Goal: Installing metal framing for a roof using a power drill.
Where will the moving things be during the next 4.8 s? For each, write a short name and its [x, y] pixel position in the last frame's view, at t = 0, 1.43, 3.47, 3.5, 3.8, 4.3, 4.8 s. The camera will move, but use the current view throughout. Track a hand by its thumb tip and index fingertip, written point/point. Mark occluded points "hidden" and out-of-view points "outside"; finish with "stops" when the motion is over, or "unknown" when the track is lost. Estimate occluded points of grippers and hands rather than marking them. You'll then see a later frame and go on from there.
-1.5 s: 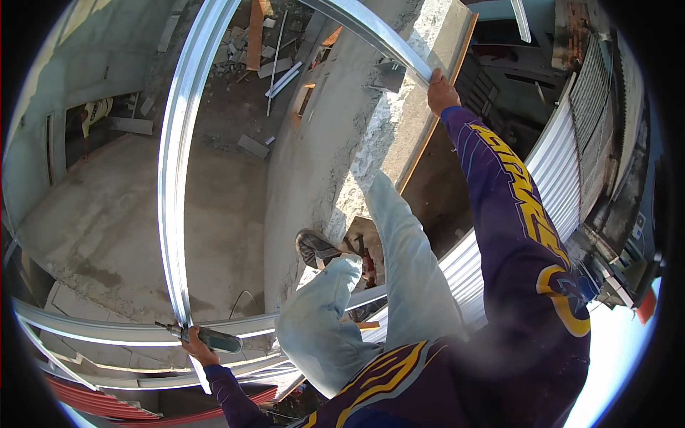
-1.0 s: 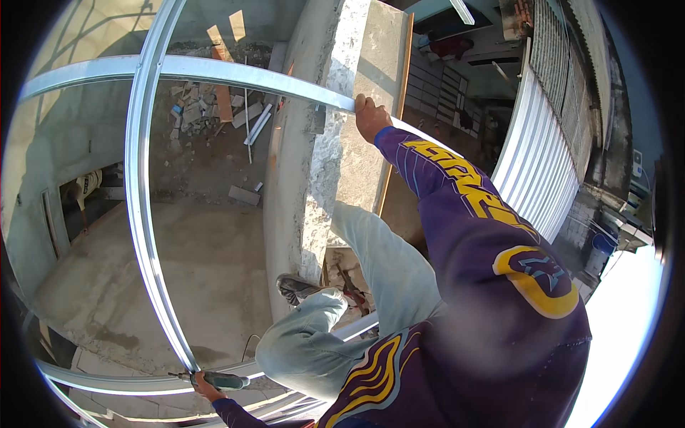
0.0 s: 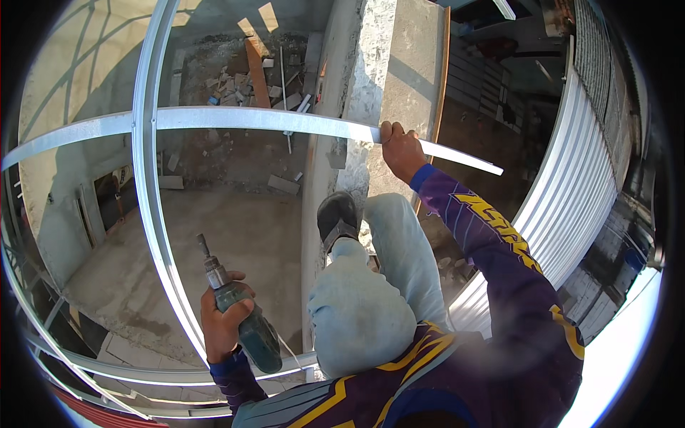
teal corded power drill: [242, 314] [195, 307] [361, 102] [368, 114] [372, 142] [366, 152] [364, 156]
left hand: [246, 301]/[238, 276] [254, 359]/[261, 376] [188, 273]/[193, 271] [190, 261]/[194, 260] [215, 214]/[214, 215] [248, 198]/[245, 200] [244, 211]/[241, 213]
right hand: [387, 138]/[388, 129] [238, 311]/[171, 302] [385, 195]/[355, 69] [383, 203]/[360, 87] [376, 219]/[367, 125] [368, 224]/[364, 132] [368, 227]/[360, 139]

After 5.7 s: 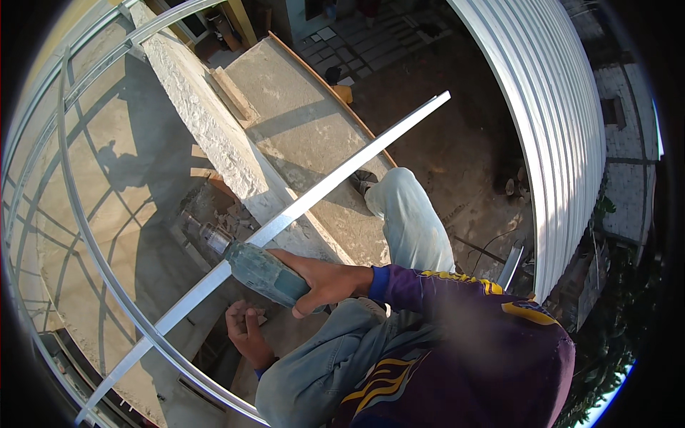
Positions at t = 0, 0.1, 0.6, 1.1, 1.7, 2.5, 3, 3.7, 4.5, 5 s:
teal corded power drill: [264, 272] [262, 269] [255, 285] [269, 253] [270, 134] [246, 170] [237, 183] [234, 186] [234, 185] [232, 191]
left hand: [246, 310]/[247, 304] [241, 305]/[244, 293] [205, 283]/[227, 254] [229, 272]/[233, 243] [268, 289]/[265, 285] [187, 308]/[193, 309] stops
right hand: [300, 318]/[260, 259] [295, 316]/[257, 253] [302, 327]/[258, 260] [306, 290]/[280, 257] [310, 125]/[275, 99] [244, 147]/[243, 151] [225, 159]/[239, 168] [224, 168]/[234, 169] [229, 162]/[239, 175] [228, 170]/[238, 175]

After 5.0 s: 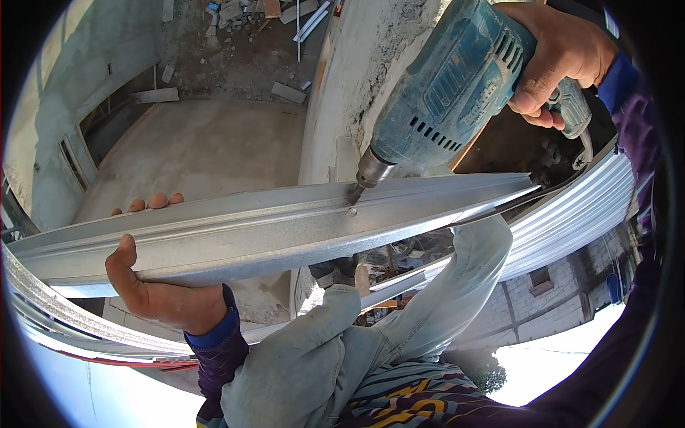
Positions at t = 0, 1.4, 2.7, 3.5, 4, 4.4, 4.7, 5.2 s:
teal corded power drill: [449, 88] [532, 209] [486, 299] [489, 266] [531, 209] [516, 158] [486, 135] [485, 128]
left hand: [124, 240]/[125, 202] [113, 255]/[100, 233] [549, 326]/[562, 268] [383, 302]/[412, 265] [184, 251]/[190, 220] [147, 213]/[149, 183] [137, 235]/[146, 194] [133, 247]/[142, 201]
right hand: [532, 117]/[490, 96] [537, 267]/[526, 216] [451, 311]/[441, 272] [476, 310]/[481, 264] [546, 269]/[546, 195] [565, 220]/[538, 133] [554, 172]/[493, 113] [545, 127]/[472, 96]

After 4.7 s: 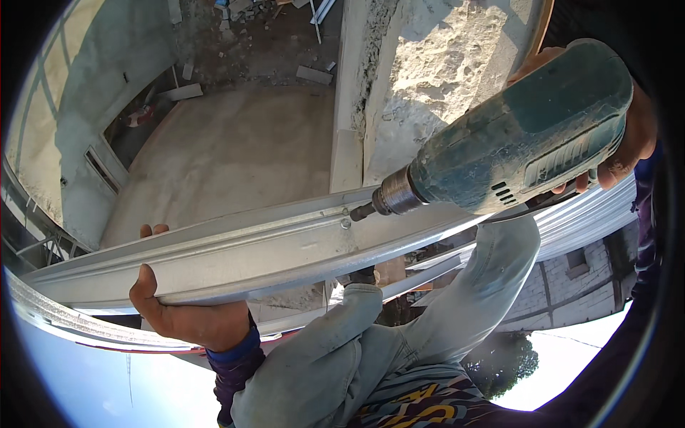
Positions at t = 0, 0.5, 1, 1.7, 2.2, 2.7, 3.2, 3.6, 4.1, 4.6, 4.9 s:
teal corded power drill: [519, 137] [515, 133] [482, 106] [525, 108] [474, 80] [479, 75] [456, 60] [457, 72] [480, 80] [570, 102] [596, 192]
left hand: [146, 265]/[155, 220] [144, 275]/[154, 224] [162, 266]/[161, 220] [175, 266]/[156, 240] [166, 267]/[158, 222] [166, 258]/[163, 220] [161, 267]/[156, 228] [168, 270]/[156, 229] [166, 267]/[157, 228] [164, 246]/[168, 206] [176, 244]/[170, 219]
right hand: [601, 196]/[528, 106] [597, 141]/[498, 85] [612, 174]/[516, 100] [633, 164]/[538, 86] [601, 115]/[521, 71] [601, 105]/[510, 61] [546, 83]/[486, 43] [581, 84]/[499, 62] [604, 119]/[519, 70] [635, 184]/[582, 100] [605, 268]/[589, 197]

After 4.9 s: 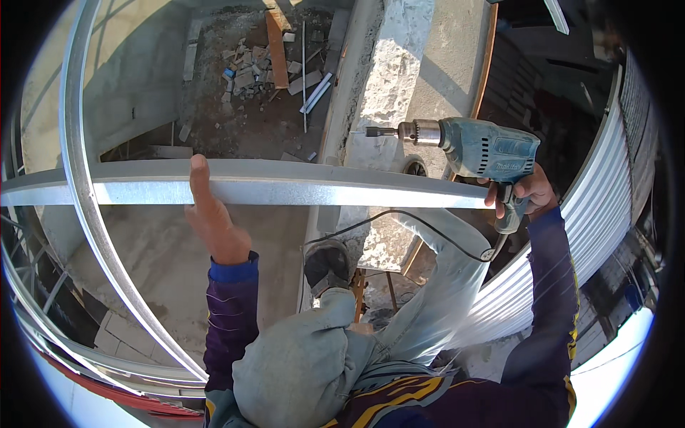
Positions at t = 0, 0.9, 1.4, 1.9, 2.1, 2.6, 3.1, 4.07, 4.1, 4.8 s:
teal corded power drill: [487, 151] [433, 247] [470, 261] [480, 267] [468, 261] [420, 242] [369, 189] hidden hidden hidden
left hand: [208, 176]/[202, 170] [311, 201]/[337, 179] [343, 253]/[357, 247] [325, 229]/[318, 217] [348, 246]/[357, 235] [382, 237]/[387, 235] [338, 266]/[348, 257] [393, 243]/[400, 237] [400, 239]/[406, 235] [338, 250]/[334, 241]
right hand: [520, 192]/[488, 161] [448, 300]/[429, 254] [468, 305]/[458, 267] [481, 303]/[478, 269] [469, 289]/[469, 262] [414, 266]/[429, 241] [370, 215]/[368, 190] [404, 211]/[393, 213] [411, 210]/[397, 213] [419, 183]/[415, 195]

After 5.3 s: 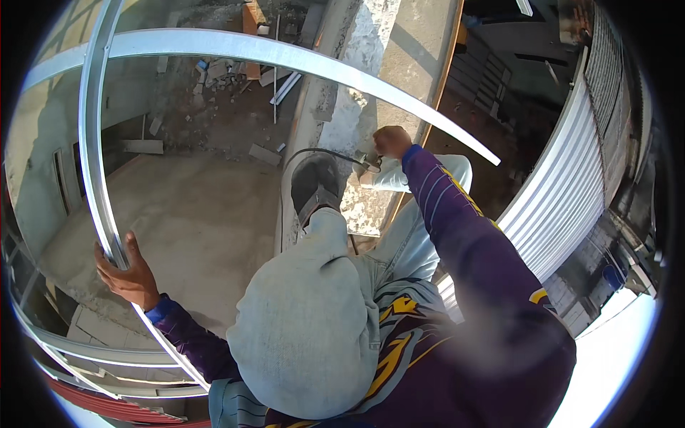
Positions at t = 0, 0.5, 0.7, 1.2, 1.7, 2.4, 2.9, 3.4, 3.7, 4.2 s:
left hand: [123, 236]/[99, 244] [115, 227]/[94, 237] [113, 231]/[93, 241] [129, 227]/[116, 233] [143, 214]/[128, 217] [143, 198]/[124, 198] [137, 188]/[93, 182] [182, 60]/[192, 28] [170, 49]/[182, 11] [148, 22]/outside
right hand: [380, 137]/[374, 139] [373, 140]/[369, 143] [379, 151]/[381, 150] [418, 139]/[419, 138] [244, 51]/[230, 8] [250, 31]/[247, 20] [303, 35]/[315, 7] [417, 173]/[427, 165] [409, 167]/[414, 161] [414, 174]/[421, 167]

